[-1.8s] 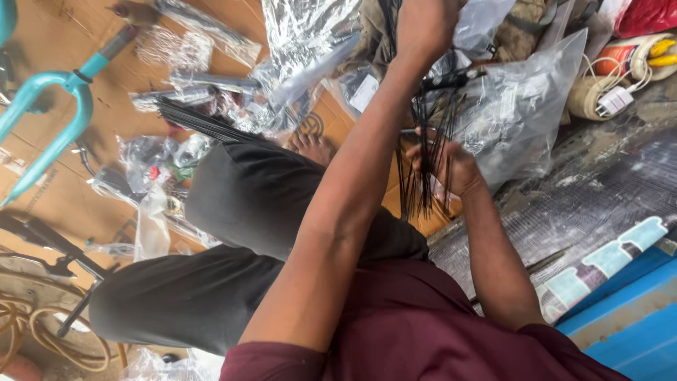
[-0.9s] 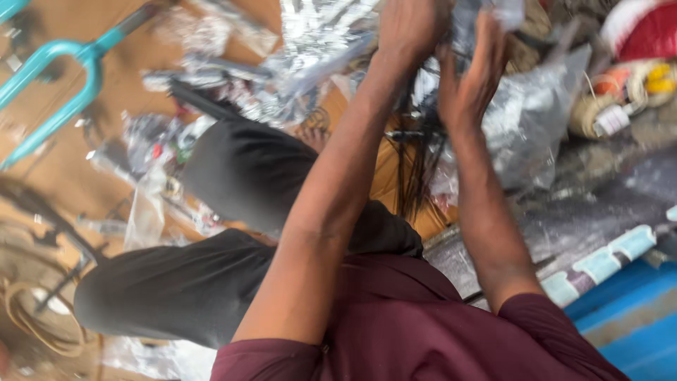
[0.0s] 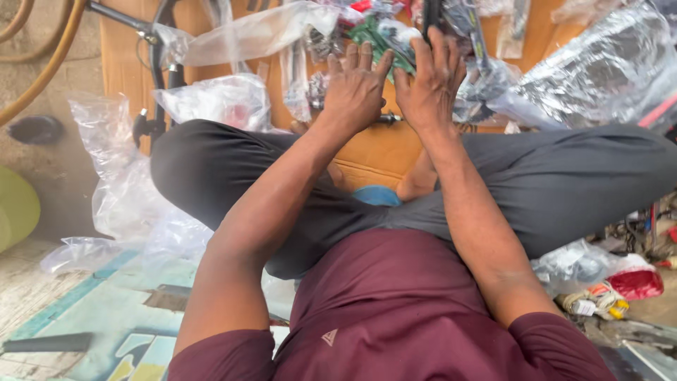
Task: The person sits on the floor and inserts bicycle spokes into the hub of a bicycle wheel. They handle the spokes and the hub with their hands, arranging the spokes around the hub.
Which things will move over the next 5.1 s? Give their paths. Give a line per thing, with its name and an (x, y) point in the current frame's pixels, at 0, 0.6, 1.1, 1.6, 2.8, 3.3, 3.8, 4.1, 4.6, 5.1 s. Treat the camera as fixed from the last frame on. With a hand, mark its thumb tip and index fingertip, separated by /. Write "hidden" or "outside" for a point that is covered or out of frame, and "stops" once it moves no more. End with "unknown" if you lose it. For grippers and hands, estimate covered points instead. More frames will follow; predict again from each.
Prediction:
black bicycle hub: (379, 117) (379, 117) (395, 120) (423, 12) (480, 42) (463, 45) (465, 43) (465, 49) (466, 59) (472, 56)
handful of black spokes: (433, 16) (465, 49) (480, 49) (490, 38) (676, 26) outside (671, 46) (645, 27) stops
left hand: (378, 98)/(383, 51) (389, 115)/(397, 94) (403, 127)/(402, 121) (447, 9)/(428, 21) (502, 24)/outside (489, 33)/(476, 22) (496, 31)/(480, 25) (495, 35)/(483, 30) (486, 20)/(492, 14) (485, 26)/(485, 25)
right hand: (399, 74)/(416, 42) (452, 74)/(471, 61) (467, 70)/(472, 73) (472, 57)/(472, 66) (652, 25)/(608, 10) (657, 74)/(611, 42) (645, 52)/(621, 22) (562, 32)/(539, 27) (640, 26)/(617, 1) (616, 31)/(600, 9)

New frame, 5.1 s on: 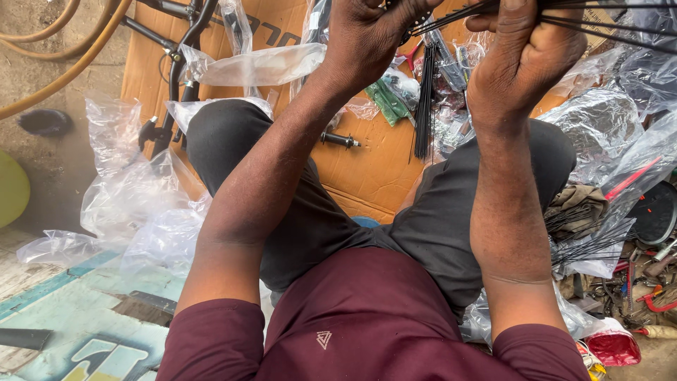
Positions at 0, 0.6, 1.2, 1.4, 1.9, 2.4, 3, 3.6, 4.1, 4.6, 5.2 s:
black bicycle hub: (406, 16) (407, 13) (410, 17) (411, 17) (419, 17) (423, 16) (426, 18) (428, 22) (427, 23) (427, 24) (416, 25)
handful of black spokes: (545, 8) (542, 17) (556, 15) (450, 12) (571, 14) (575, 16) (594, 19) (579, 29) (561, 31) (557, 32) (568, 32)
left hand: (424, 6)/(427, 11) outside/(423, 6) outside/(429, 4) outside/(426, 10) outside/(437, 5) (436, 7)/(439, 8) (438, 11)/(438, 14) (441, 7)/(440, 13) (438, 12)/(440, 17) (433, 10)/(431, 19) (424, 1)/(412, 30)
right hand: outside (544, 1)/outside outside (454, 13)/(461, 18) (548, 1)/outside (557, 10)/outside outside/(534, 10) (553, 11)/(529, 5) (532, 17)/(511, 4) (525, 16)/(504, 5) (462, 24)/(458, 38)

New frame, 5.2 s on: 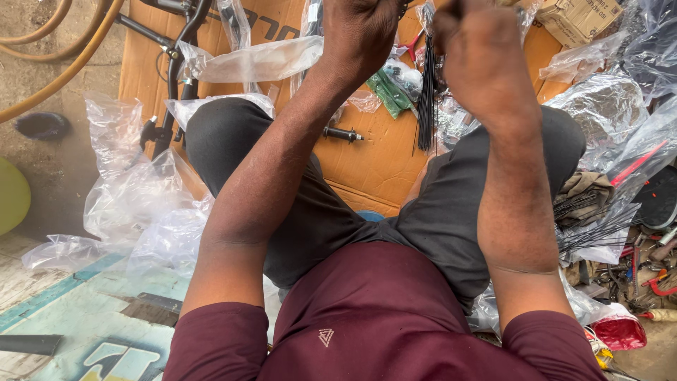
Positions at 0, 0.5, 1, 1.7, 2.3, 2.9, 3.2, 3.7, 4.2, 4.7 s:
black bicycle hub: (401, 8) (397, 11) (393, 9) outside outside outside outside outside outside outside
handful of black spokes: (556, 5) (565, 5) outside outside outside outside outside (412, 170) outside outside
left hand: outside/(397, 14) outside/(390, 18) outside/(393, 14) outside outside outside outside outside outside outside
right hand: (447, 3)/(445, 19) outside outside (441, 10)/outside outside outside outside (403, 165)/(398, 174) (492, 40)/(474, 57) outside

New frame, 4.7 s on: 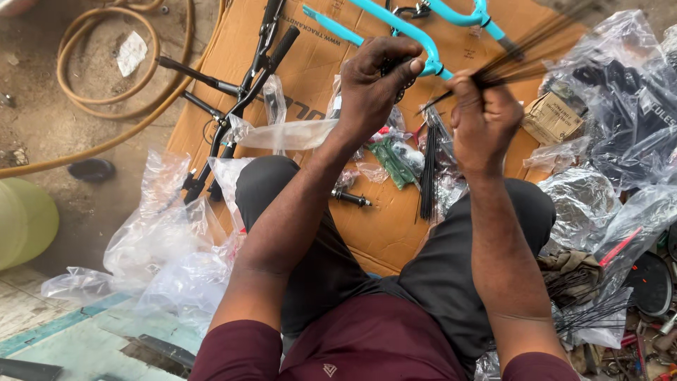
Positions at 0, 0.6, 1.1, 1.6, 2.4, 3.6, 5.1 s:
black bicycle hub: (394, 70) (398, 75) (400, 77) (402, 73) (401, 77) (398, 92) (398, 106)
handful of black spokes: (502, 69) (515, 92) (494, 75) (526, 87) (521, 93) (513, 87) (473, 82)
left hand: (421, 64)/(416, 51) (428, 70)/(420, 57) (428, 73)/(421, 59) (428, 69)/(423, 55) (428, 69)/(424, 54) (425, 90)/(423, 76) (426, 105)/(423, 90)
right hand: (462, 82)/(458, 80) (469, 84)/(456, 79) (453, 75)/(447, 77) (490, 78)/(476, 75) (483, 81)/(472, 77) (511, 79)/(502, 76) (449, 82)/(455, 90)

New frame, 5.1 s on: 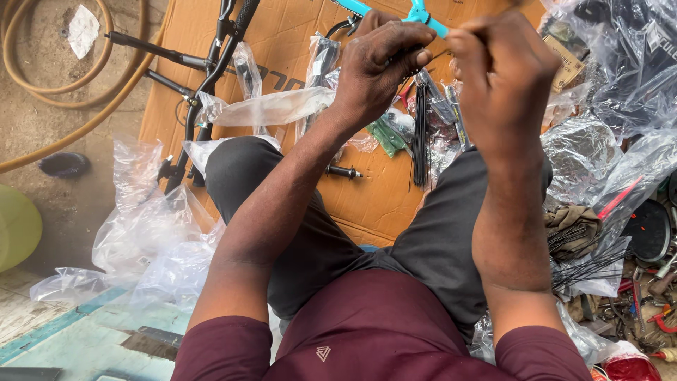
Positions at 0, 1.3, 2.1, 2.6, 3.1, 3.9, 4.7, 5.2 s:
handful of black spokes: (492, 26) (523, 17) (487, 23) (443, 17) (477, 24) (473, 28) (441, 32) (475, 37)
left hand: (431, 56)/(428, 36) (430, 54)/(427, 32) (422, 44)/(420, 30) (418, 46)/(421, 34) (419, 48)/(422, 35) (419, 51)/(422, 35) (423, 56)/(426, 40) (418, 57)/(422, 44)
right hand: (461, 28)/(468, 38) (517, 4)/(503, 1) outside (435, 22)/(457, 44) outside outside/(485, 1) (439, 26)/(458, 39) (510, 2)/(494, 8)

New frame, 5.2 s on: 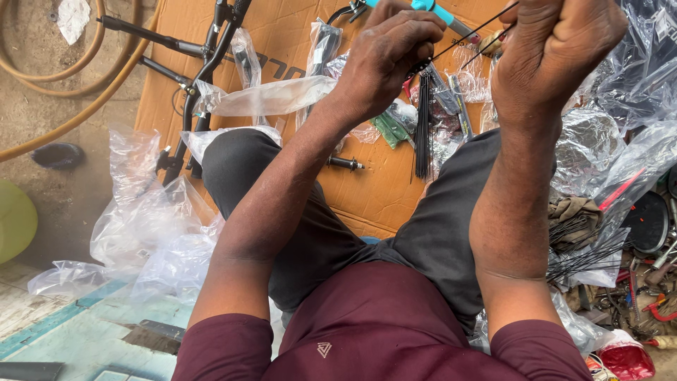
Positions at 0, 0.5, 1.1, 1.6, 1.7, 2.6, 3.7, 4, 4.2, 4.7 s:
black bicycle hub: (413, 60) (412, 64) (410, 63) (406, 63) (406, 63) (410, 34) (418, 30) (425, 27) (424, 26) (421, 33)
handful of black spokes: (495, 26) (488, 23) (486, 23) (483, 23) (482, 20) hidden hidden hidden hidden hidden
single black spoke: hidden hidden hidden hidden hidden (441, 121) (441, 121) (441, 119) (444, 116) (520, 33)
left hand: (431, 47)/(436, 33) (429, 48)/(433, 34) (428, 50)/(431, 32) (423, 47)/(425, 32) (424, 47)/(426, 32) (423, 16)/(427, 1) (436, 14)/outside (445, 10)/outside (440, 15)/outside (441, 17)/outside
right hand: outside outside/(511, 9) (458, 17)/(463, 29) outside/(507, 2) outside/(490, 1) (439, 122)/(449, 119) (444, 119)/(448, 125) (436, 122)/(446, 125) (442, 123)/(447, 125) (502, 49)/(489, 58)

